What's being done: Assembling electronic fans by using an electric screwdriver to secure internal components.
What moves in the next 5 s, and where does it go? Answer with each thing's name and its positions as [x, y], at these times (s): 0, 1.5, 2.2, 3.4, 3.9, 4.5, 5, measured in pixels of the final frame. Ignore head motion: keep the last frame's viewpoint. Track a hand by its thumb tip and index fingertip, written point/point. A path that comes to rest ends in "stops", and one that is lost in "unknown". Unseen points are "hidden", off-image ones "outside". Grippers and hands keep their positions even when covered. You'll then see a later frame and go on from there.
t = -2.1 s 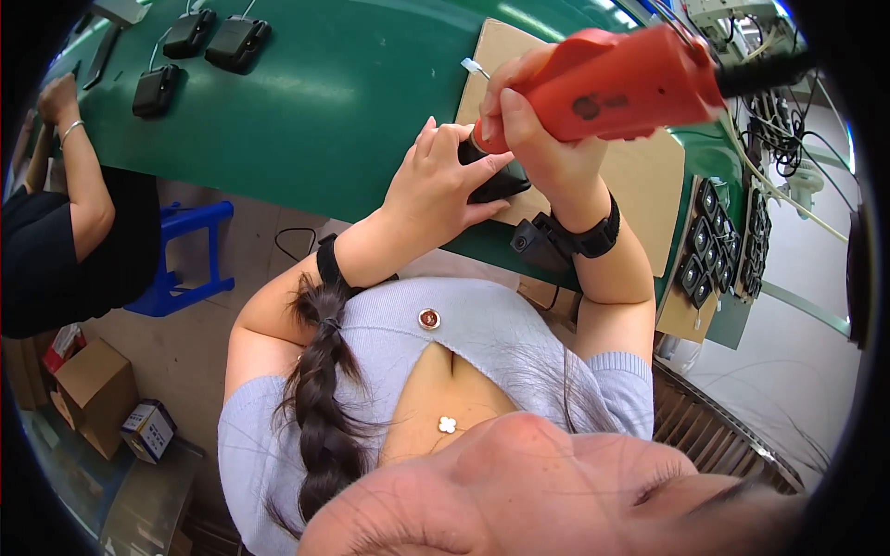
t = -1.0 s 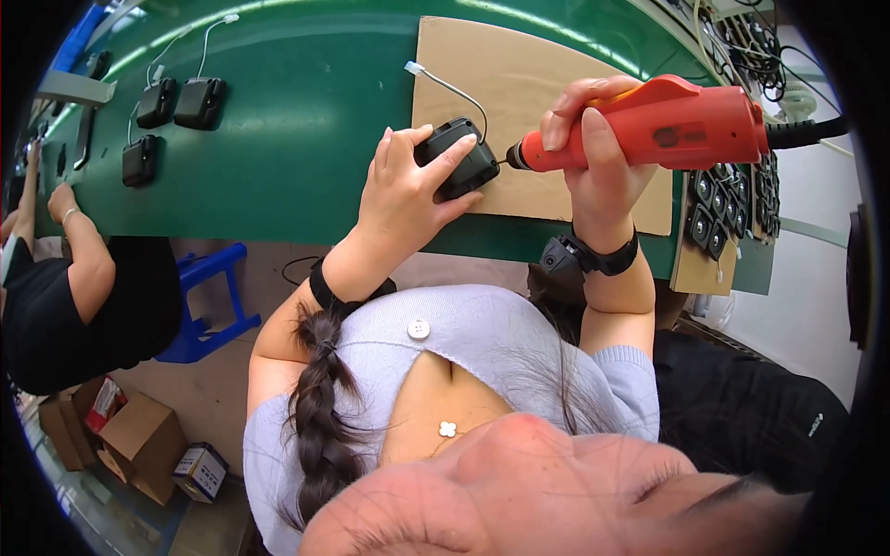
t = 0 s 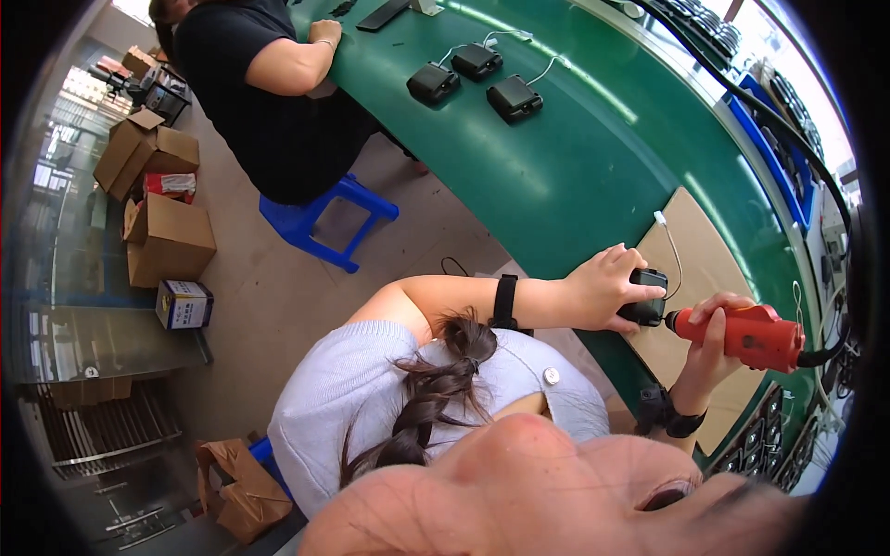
red electric screwdriver: [737, 335] [735, 334] [756, 306] [715, 279] [745, 285] [709, 290] [707, 310]
black fan unit with white lead: [642, 297] [632, 294] [643, 296] [644, 265] [634, 270] [677, 280] [723, 317]
left hand: [630, 332]/[660, 295] [619, 320]/[655, 286] [623, 320]/[657, 282] [639, 282]/[644, 245] [625, 279]/[658, 235] [655, 328]/[696, 221] [693, 345]/[745, 290]
right hand: [716, 308]/[735, 299] [688, 300]/[703, 286] [729, 284]/[740, 268] [709, 298]/[727, 291] [734, 300]/[749, 298] [708, 305]/[726, 297] [698, 343]/[747, 304]

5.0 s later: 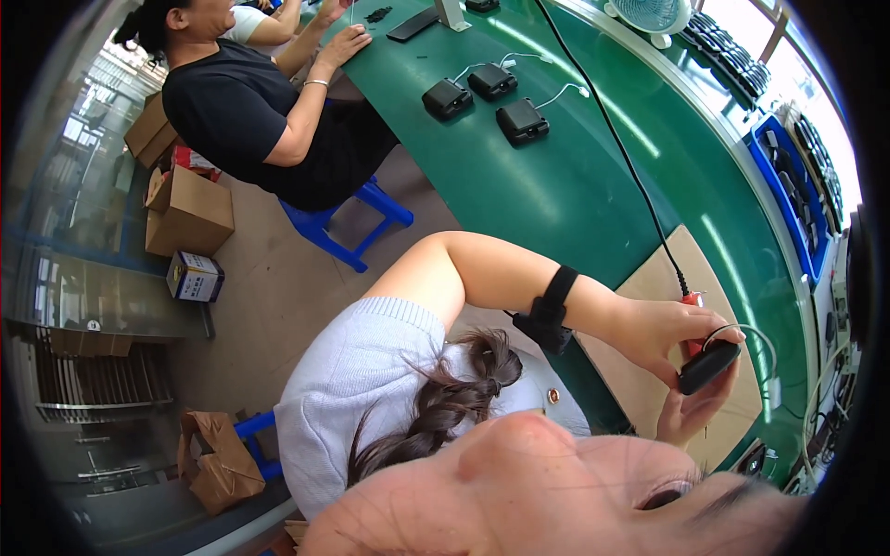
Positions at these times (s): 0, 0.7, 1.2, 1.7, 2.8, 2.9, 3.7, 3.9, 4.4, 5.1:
red electric screwdriver: [693, 334] [693, 334] [693, 334] [693, 334] [693, 334] [693, 334] [693, 334] [693, 334] [695, 349] [748, 389]
black fan unit with white lead: [706, 366] [687, 350] [689, 353] [681, 354] hidden outside [689, 554] stops
black fan unit with white lead: [523, 121] [523, 121] [523, 121] [523, 121] [523, 121] [523, 121] [523, 121] [523, 121] [523, 121] [613, 268]
left hand: [669, 391]/[735, 339] [659, 376]/[718, 324] [661, 361]/[723, 312] [681, 343]/[712, 328] [651, 359]/[671, 362] [650, 359]/[667, 365] [659, 341]/[668, 350] [657, 347]/[666, 356] [575, 184]/[578, 155] [598, 289]/[628, 235]
right hand: [674, 390]/[737, 355] [661, 366]/[720, 331] [663, 370]/[722, 336] [653, 376]/[713, 338] unknown

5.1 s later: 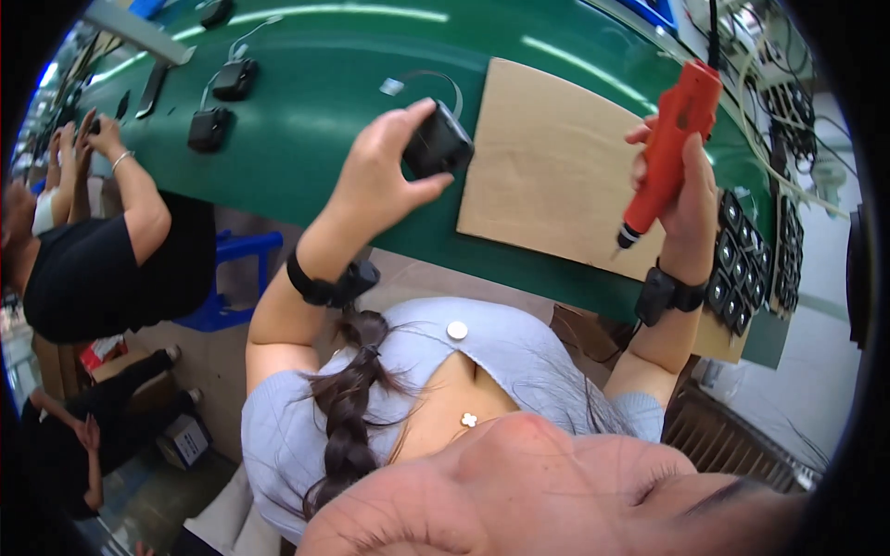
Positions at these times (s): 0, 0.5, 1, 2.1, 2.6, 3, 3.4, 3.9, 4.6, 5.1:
red electric screwdriver: [670, 150] [663, 118] [660, 126] [691, 195] [684, 195] [672, 196] [676, 189] [631, 143] [609, 147] [561, 108]
black fan unit with white lead: [437, 143] [516, 198] [512, 199] [516, 192] [515, 197] [517, 198] [520, 198] [526, 205] stops
left hand: [439, 172]/[426, 103] [512, 234]/[528, 186] [510, 234]/[524, 187] [514, 227]/[530, 183] [514, 227]/[531, 184] [515, 227]/[532, 184] [518, 230]/[534, 187] [522, 237]/[537, 193] [522, 239]/[533, 195] [527, 237]/[540, 189]
right hand: [687, 129]/[644, 118] [636, 100]/[644, 79] [615, 108]/[641, 74] [659, 170]/[688, 144] [652, 168]/[671, 147] [622, 173]/[645, 147] [651, 182]/[641, 148] [588, 135]/[594, 102] [548, 153]/[553, 113] [493, 146]/[517, 77]

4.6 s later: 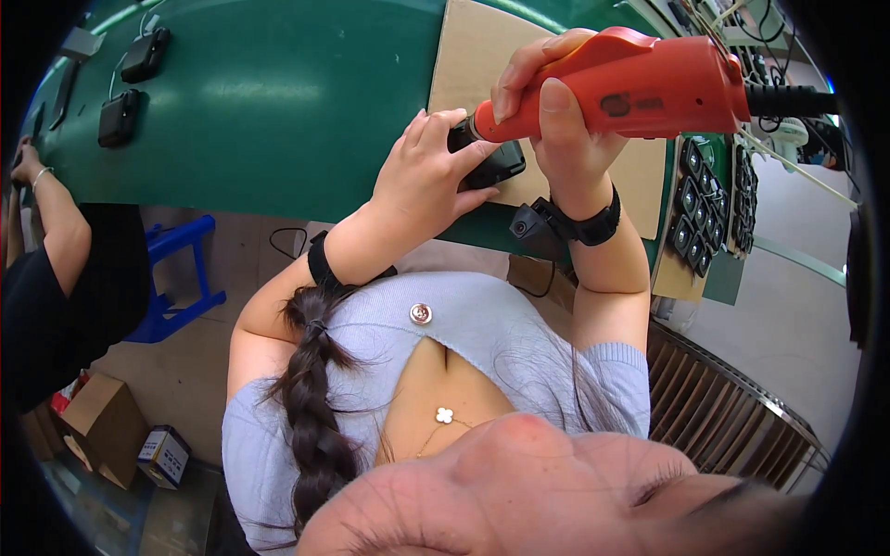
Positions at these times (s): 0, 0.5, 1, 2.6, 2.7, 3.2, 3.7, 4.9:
red electric screwdriver: [612, 93] [561, 45] [674, 174] [637, 87] [604, 20] [540, 43] [551, 75] [551, 75]
black fan unit with white lead: [485, 153] [487, 155] [486, 145] [490, 135] [485, 122] [479, 86] [455, 84] [725, 258]
left hand: [483, 190]/[494, 142] [488, 188]/[503, 135] [485, 183]/[503, 132] [495, 173]/[504, 118] [494, 163]/[501, 104] [470, 126]/[465, 70] [489, 154]/[450, 18] [437, 105]/[455, 84]
right hand: [542, 95]/[545, 51] [475, 85]/[506, 6] [661, 162]/[664, 109] [600, 63]/[599, 41] [580, 44]/[592, 32] [551, 61]/[570, 49] [524, 95]/[538, 25] [715, 239]/[738, 263]

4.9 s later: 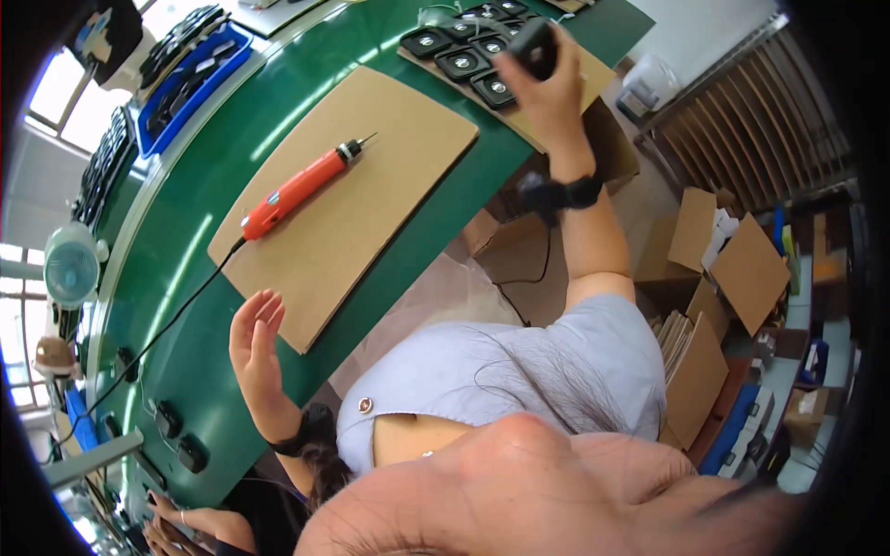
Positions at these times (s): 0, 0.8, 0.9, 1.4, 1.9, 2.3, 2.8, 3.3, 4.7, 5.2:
black fan unit with white lead: [531, 50] [591, 59] [589, 58] hidden hidden hidden hidden hidden hidden hidden
black fan unit with white lead: [167, 418] [167, 418] [167, 418] [167, 418] [168, 406] [168, 393] [178, 358] [182, 348] [257, 364] [255, 355]
left hand: [257, 320]/[257, 292] [220, 319]/[221, 298] [219, 312]/[221, 292] [202, 359]/[197, 346] [172, 401]/[163, 422] [179, 392]/[163, 409] [193, 357]/[160, 368] [200, 353]/[167, 355] [288, 372]/[227, 348] [284, 373]/[218, 345]
right hand: [498, 61]/[548, 30] [583, 50]/[599, 55] [585, 43]/[597, 52] [549, 23]/[557, 12] [314, 197]/[282, 177] [315, 190]/[298, 170] [313, 193]/[299, 171] [312, 194]/[299, 173] [275, 361]/[232, 367] [276, 348]/[231, 349]

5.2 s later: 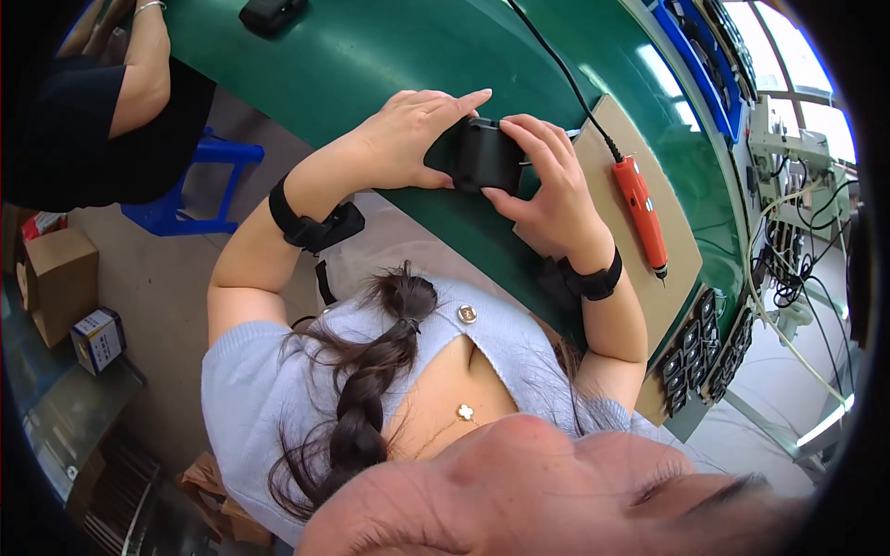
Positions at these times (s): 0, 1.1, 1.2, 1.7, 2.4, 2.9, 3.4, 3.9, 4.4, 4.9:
red electric screwdriver: [641, 214] [641, 214] [641, 214] [641, 214] [641, 214] [632, 188] [718, 247] [727, 245] [723, 241] [720, 243]
black fan unit with white lead: [485, 156] [471, 151] [472, 151] [491, 151] [522, 161] [521, 163] [600, 232] [608, 231] [610, 228] hidden
left hand: [441, 179]/[490, 91] [462, 182]/[489, 87] [460, 184]/[490, 89] [473, 191]/[519, 131] [459, 185]/[508, 147] [454, 172]/[505, 135] [518, 234]/[571, 209] [537, 244]/[584, 212] [538, 247]/[583, 213] unknown
right hand: [496, 188]/[502, 126] [498, 178]/[511, 125] [497, 178]/[511, 126] [500, 176]/[517, 126] [584, 172]/[595, 142] [624, 198]/[646, 184] [720, 215]/[725, 204] [730, 218]/[730, 188] [710, 219]/[717, 186] [703, 216]/[709, 185]

